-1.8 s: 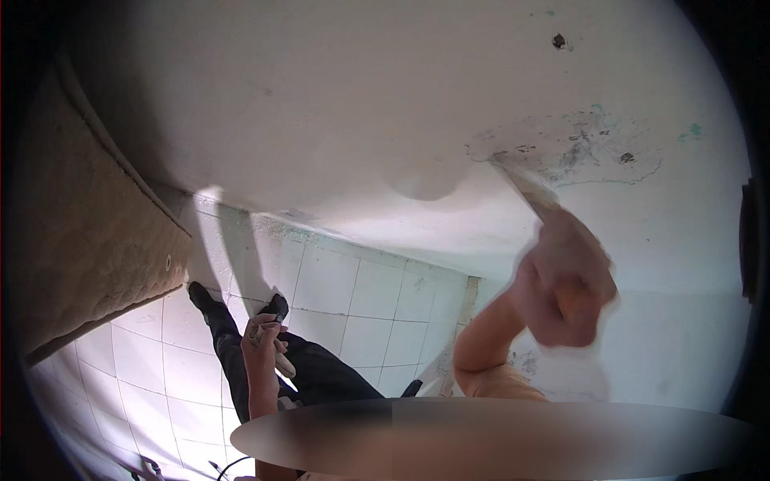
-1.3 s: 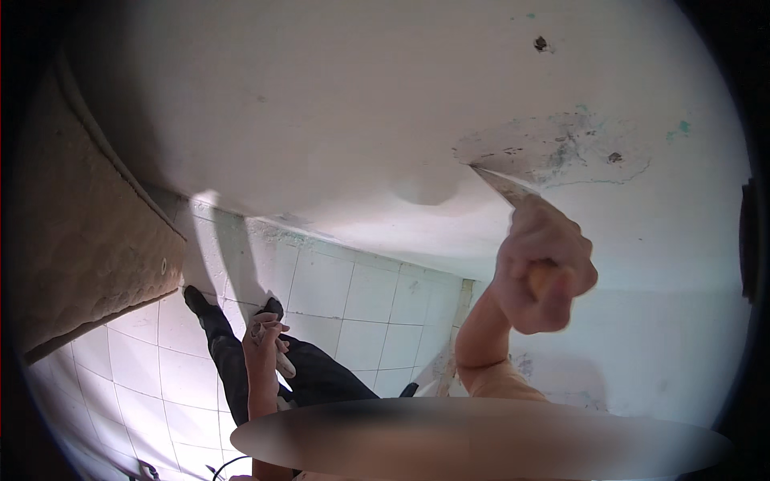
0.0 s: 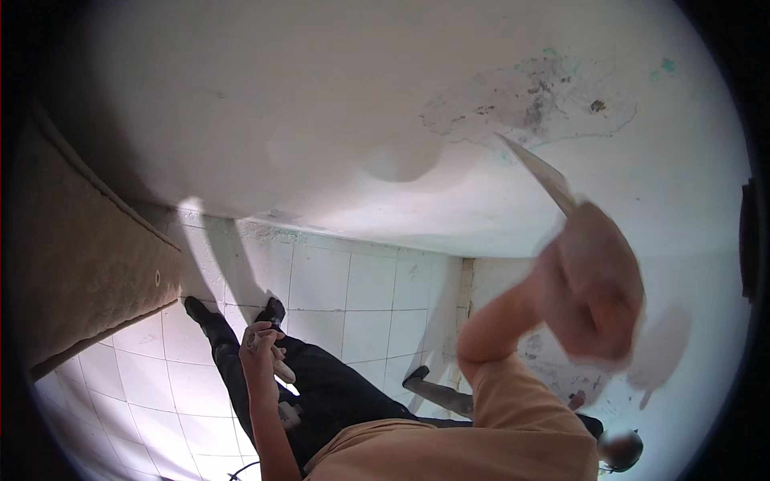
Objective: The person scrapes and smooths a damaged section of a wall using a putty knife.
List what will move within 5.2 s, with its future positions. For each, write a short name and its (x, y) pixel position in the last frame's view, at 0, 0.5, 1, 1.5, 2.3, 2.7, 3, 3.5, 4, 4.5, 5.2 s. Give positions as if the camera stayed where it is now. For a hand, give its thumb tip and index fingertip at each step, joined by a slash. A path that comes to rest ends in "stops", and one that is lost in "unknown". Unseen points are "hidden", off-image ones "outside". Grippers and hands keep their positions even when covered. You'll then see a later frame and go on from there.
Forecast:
putty knife with orange handle: (570, 209) (558, 207) (563, 213) (556, 198) (547, 176) (561, 182) (542, 182) (463, 206) (295, 324) (278, 246) (276, 250)
rolled sheet of sandpaper: (269, 357) (271, 354) (269, 354) (271, 353) (275, 349) (273, 348) (269, 351) (268, 351) (226, 320) (202, 206) (213, 194)
left hand: (275, 334)/(273, 325) (275, 331)/(271, 322) (272, 330)/(269, 321) (275, 330)/(271, 320) (278, 327)/(274, 316) (275, 325)/(271, 316) (271, 326)/(268, 317) (268, 328)/(266, 320) (232, 303)/(223, 294) (219, 199)/(192, 189) (232, 194)/(194, 180)
right hand: (596, 270)/(557, 249) (599, 293)/(553, 276) (560, 244)/(547, 250) (575, 255)/(533, 240) (569, 253)/(558, 251) (566, 223)/(557, 252) (570, 261)/(552, 250) (476, 254)/(485, 259) (281, 336)/(304, 332) (263, 246)/(275, 252) (279, 250)/(283, 250)

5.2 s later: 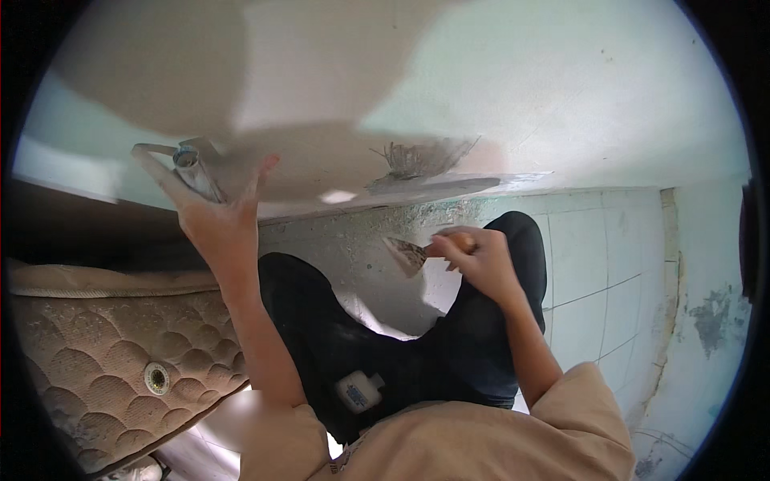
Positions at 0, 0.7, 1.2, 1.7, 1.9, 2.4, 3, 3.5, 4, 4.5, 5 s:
putty knife with orange handle: (426, 251) (423, 231) (398, 208) (396, 223) (401, 220) (401, 221) (400, 224) (401, 222) (384, 209) (404, 244) (417, 204)
rolled sheet of sandpaper: (199, 176) (197, 165) (198, 159) (189, 169) (189, 167) (191, 162) (187, 163) (195, 162) (205, 156) (198, 158) (282, 263)
left hand: (258, 158)/(136, 165) (269, 142)/(144, 143) (271, 142)/(143, 141) (269, 144)/(137, 146) unknown
right hand: (432, 252)/(440, 248) (447, 249)/(440, 242) (412, 222)/(406, 212) (404, 240)/(400, 238) (413, 232)/(404, 219) (416, 236)/(403, 220) (412, 235)/(404, 225) (411, 236)/(401, 226) (388, 224)/(387, 219) (414, 259)/(409, 249) (433, 219)/(435, 215)

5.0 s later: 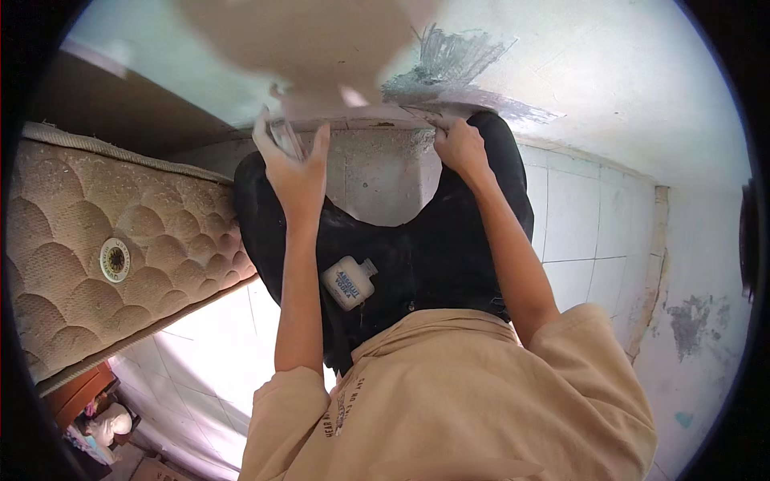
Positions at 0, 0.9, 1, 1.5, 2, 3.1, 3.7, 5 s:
putty knife with orange handle: (431, 119) (428, 118) (426, 119) (437, 134) (419, 140) (443, 141) (405, 143) (494, 173)
rolled sheet of sandpaper: (289, 142) (334, 160) (329, 159) (297, 184) (274, 206) (297, 219) (279, 236) (294, 187)
left hand: (328, 125)/(265, 109) (369, 150)/(339, 123) (370, 151)/(340, 123) (342, 164)/(316, 139) (309, 183)/(285, 161) (331, 205)/(306, 173) (314, 220)/(292, 191) (336, 167)/(314, 139)
right hand: (446, 135)/(447, 134) (438, 133)/(436, 125) (440, 135)/(439, 128) (448, 140)/(446, 134) (425, 153)/(429, 150) (457, 149)/(450, 144) (413, 154)/(414, 148) (512, 134)/(513, 125)

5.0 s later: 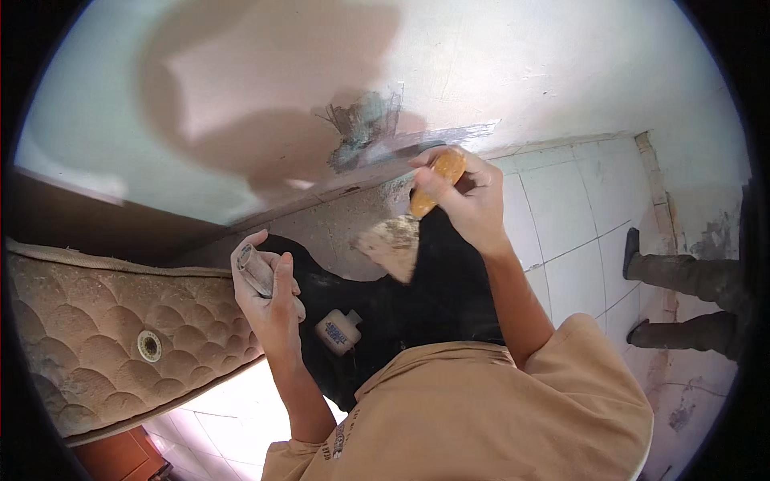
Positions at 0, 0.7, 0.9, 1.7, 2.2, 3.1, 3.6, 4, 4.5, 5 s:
putty knife with orange handle: (413, 216) (363, 204) (351, 187) (347, 166) (338, 205) (352, 203) (362, 176) (351, 206) (359, 185) (372, 173)
rolled sheet of sandpaper: (261, 275) (249, 278) (253, 270) (260, 248) (227, 296) (228, 325) (228, 337) (229, 346) (227, 358) (229, 360)
left hand: (287, 253)/(266, 236) (263, 258)/(249, 246) (266, 251)/(254, 239) (278, 229)/(272, 221) (228, 278)/(226, 273) (229, 303)/(224, 297) (230, 312)/(222, 305) (228, 323)/(219, 316) (226, 334)/(215, 326) (225, 335)/(215, 325)
right hand: (417, 178)/(418, 168) (312, 271)/(312, 252) (306, 261)/(297, 254) (298, 246)/(310, 227) (305, 258)/(328, 247) (321, 257)/(345, 244) (325, 244)/(347, 233) (327, 264)/(347, 250) (328, 245)/(350, 235) (331, 237)/(351, 229)

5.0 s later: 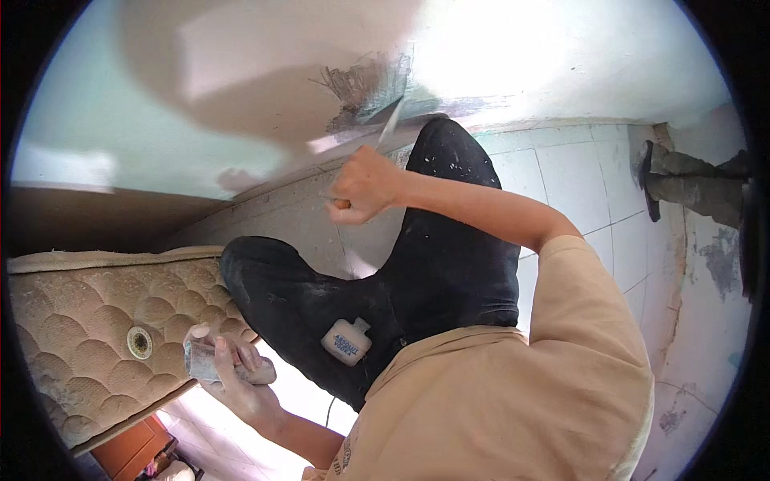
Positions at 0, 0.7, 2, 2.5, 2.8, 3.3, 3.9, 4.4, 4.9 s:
putty knife with orange handle: (380, 143) (368, 164) (372, 162) (384, 146) (384, 146) (392, 134) (384, 139) (383, 136) (378, 135)
left hand: (215, 339)/(205, 325) (228, 335)/(215, 322) (234, 330)/(216, 318) (233, 332)/(216, 320) (236, 330)/(220, 317) (231, 335)/(218, 324) (233, 334)/(218, 322) (235, 339)/(219, 326) (236, 340)/(219, 326)

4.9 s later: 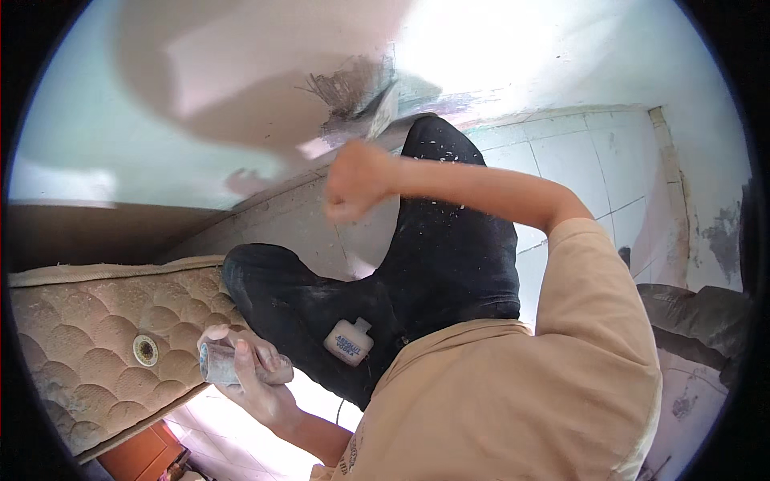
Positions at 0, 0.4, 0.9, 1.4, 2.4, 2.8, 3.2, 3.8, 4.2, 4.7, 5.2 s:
putty knife with orange handle: (372, 136) (373, 140) (377, 136) (385, 133) (364, 174) (384, 131) (364, 171) (377, 162) (384, 128) (380, 128) (364, 131)
right hand: (336, 219)/(352, 206) (331, 210)/(354, 200) (334, 215)/(355, 201) (339, 214)/(360, 199) (342, 231)/(360, 215) (336, 203)/(355, 193) (341, 235)/(357, 224) (351, 212)/(371, 203) (332, 198)/(354, 188) (329, 212)/(354, 197) (310, 199)/(338, 189)

